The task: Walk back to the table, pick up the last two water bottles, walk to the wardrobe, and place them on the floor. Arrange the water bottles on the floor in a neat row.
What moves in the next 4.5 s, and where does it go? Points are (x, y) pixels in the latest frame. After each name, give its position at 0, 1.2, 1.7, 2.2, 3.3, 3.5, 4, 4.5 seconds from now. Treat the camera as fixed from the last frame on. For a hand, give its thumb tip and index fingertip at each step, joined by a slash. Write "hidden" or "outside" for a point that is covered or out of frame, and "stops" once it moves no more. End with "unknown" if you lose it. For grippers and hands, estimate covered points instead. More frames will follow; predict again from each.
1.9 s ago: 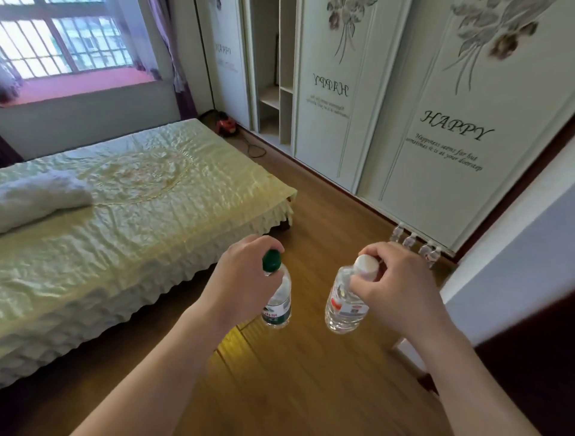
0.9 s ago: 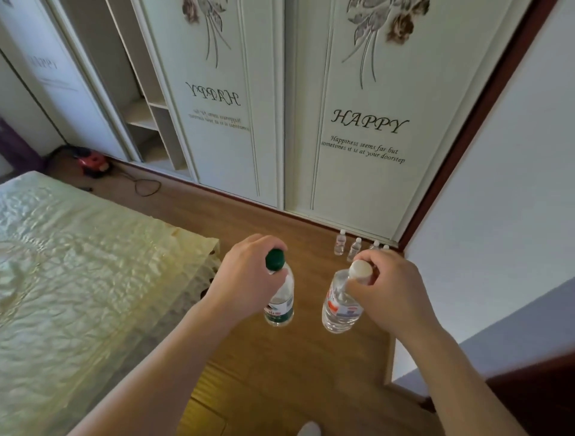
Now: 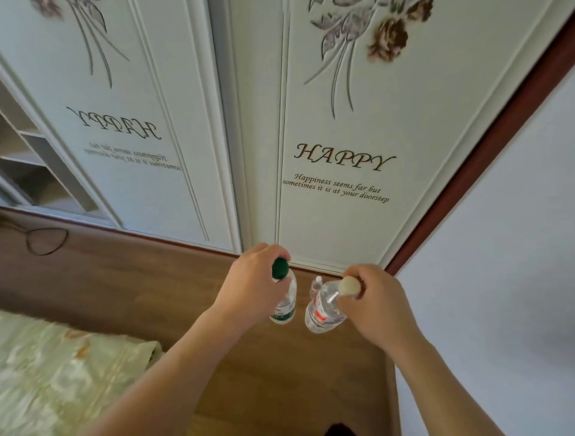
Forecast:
green-capped water bottle: (284, 295) (288, 262) (287, 277) (289, 280) (294, 281) stops
white-capped red-label water bottle: (327, 307) (297, 266) (296, 281) (298, 283) (309, 283) stops
left hand: (289, 275)/(290, 259) (289, 261)/(289, 256) (288, 276)/(289, 272) (291, 280)/(292, 274) (325, 269)/(326, 256) (338, 276)/(340, 264) (352, 287)/(353, 274) (364, 295)/(366, 284)
right hand: (339, 300)/(340, 279) (300, 265)/(300, 261) (297, 280)/(298, 275) (301, 282)/(302, 274) (331, 271)/(332, 262) (344, 275)/(347, 266) (360, 284)/(364, 275) (376, 293)/(379, 286)

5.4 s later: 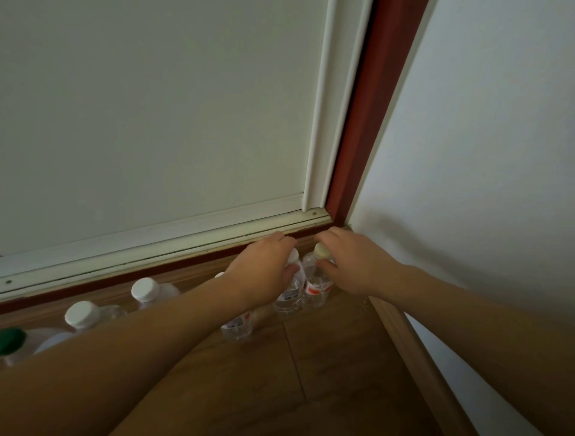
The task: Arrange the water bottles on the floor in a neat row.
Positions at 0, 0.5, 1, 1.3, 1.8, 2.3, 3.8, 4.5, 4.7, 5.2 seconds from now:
white-capped red-label water bottle: (155, 293) (155, 293) (155, 293) (155, 293) (155, 293) (155, 293) (155, 293) (155, 293) (155, 293) (159, 321)
white-capped red-label water bottle: (235, 319) (235, 319) (235, 319) (235, 319) (235, 319) (235, 319) (235, 319) (235, 319) (235, 319) (231, 308)
white-capped red-label water bottle: (288, 285) (287, 285) (282, 286) (283, 287) (285, 291) (285, 288) (294, 285) (280, 301) stops
left hand: (301, 262)/(299, 243) (298, 262)/(295, 252) (300, 267)/(291, 250) (292, 268)/(295, 251) (287, 266)/(303, 256) (296, 266)/(297, 251) (300, 269)/(304, 254) (250, 271)/(250, 228) (209, 275)/(206, 231) (161, 296)/(164, 268)
right hand: (315, 257)/(315, 246) (314, 253)/(320, 247) (313, 258)/(317, 250) (314, 257)/(318, 249) (315, 257)/(319, 247) (315, 258)/(318, 249) (318, 256)/(322, 245) (269, 258)/(268, 228) (226, 270)/(226, 238) (204, 291)/(198, 267)

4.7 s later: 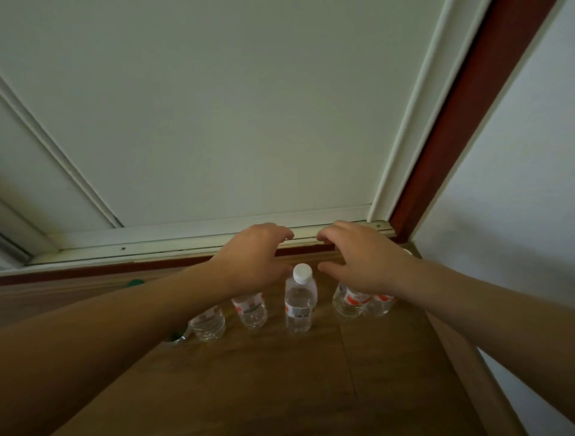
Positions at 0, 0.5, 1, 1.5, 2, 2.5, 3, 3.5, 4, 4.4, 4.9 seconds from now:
white-capped red-label water bottle: (251, 307) (247, 297) (255, 296) (274, 298) (270, 294) (280, 294) stops
white-capped red-label water bottle: (300, 298) (299, 299) (303, 287) (316, 294) (317, 294) stops
left hand: (296, 263)/(295, 226) (250, 276)/(253, 253) (256, 277)/(268, 260) (273, 279)/(290, 270) (273, 271)/(282, 254) (278, 275)/(295, 258) (294, 265)/(294, 251) (285, 274)/(299, 267) (299, 272)/(295, 257) (281, 273)/(298, 265) (295, 273)/(292, 251)
right hand: (313, 260)/(313, 233) (287, 277)/(282, 256) (294, 268)/(299, 258) (304, 274)/(317, 265) (320, 277)/(308, 259) (315, 273)/(313, 261) stops

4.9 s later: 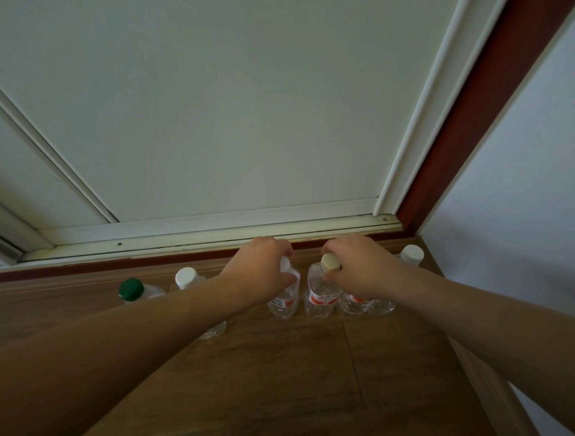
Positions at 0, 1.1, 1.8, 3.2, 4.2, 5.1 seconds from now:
green-capped water bottle: (141, 292) (141, 292) (141, 292) (141, 292) (141, 292) (124, 319)
white-capped red-label water bottle: (192, 282) (192, 282) (192, 282) (192, 282) (192, 282) (179, 310)
white-capped red-label water bottle: (285, 290) (299, 297) (299, 297) (298, 296) (299, 305) (299, 305)
white-capped red-label water bottle: (323, 288) (330, 290) (330, 291) (330, 290) (330, 304) (330, 304)
left hand: (297, 271)/(294, 248) (303, 278)/(314, 261) (304, 279)/(312, 262) (302, 280)/(311, 262) (227, 272)/(226, 233) (137, 300)/(147, 273)
right hand: (321, 271)/(321, 260) (329, 273)/(332, 264) (330, 276)/(334, 265) (332, 276)/(332, 262) (237, 281)/(232, 245) (182, 286)/(169, 278)

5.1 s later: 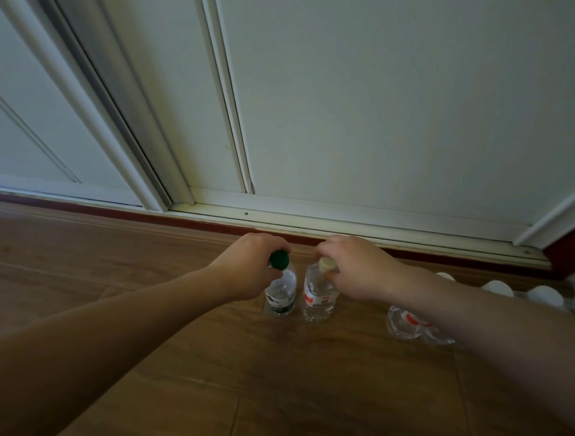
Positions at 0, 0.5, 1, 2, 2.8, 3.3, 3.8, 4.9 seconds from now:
green-capped water bottle: (280, 285) (303, 285) (340, 291) (348, 290) (363, 297) stops
white-capped red-label water bottle: (320, 290) (343, 292) (373, 295) (379, 292) (392, 302) stops
left hand: (283, 270)/(293, 248) (311, 271)/(314, 248) (348, 274)/(349, 251) (356, 275)/(357, 255) (369, 285)/(369, 262) (372, 284)/(372, 262) (372, 283)/(371, 260) (370, 284)/(369, 258)
right hand: (325, 269)/(312, 258) (341, 276)/(338, 257) (390, 274)/(368, 266) (382, 273)/(372, 256) (399, 282)/(383, 268) (398, 282)/(380, 261) (400, 284)/(384, 269) (398, 282)/(377, 260)

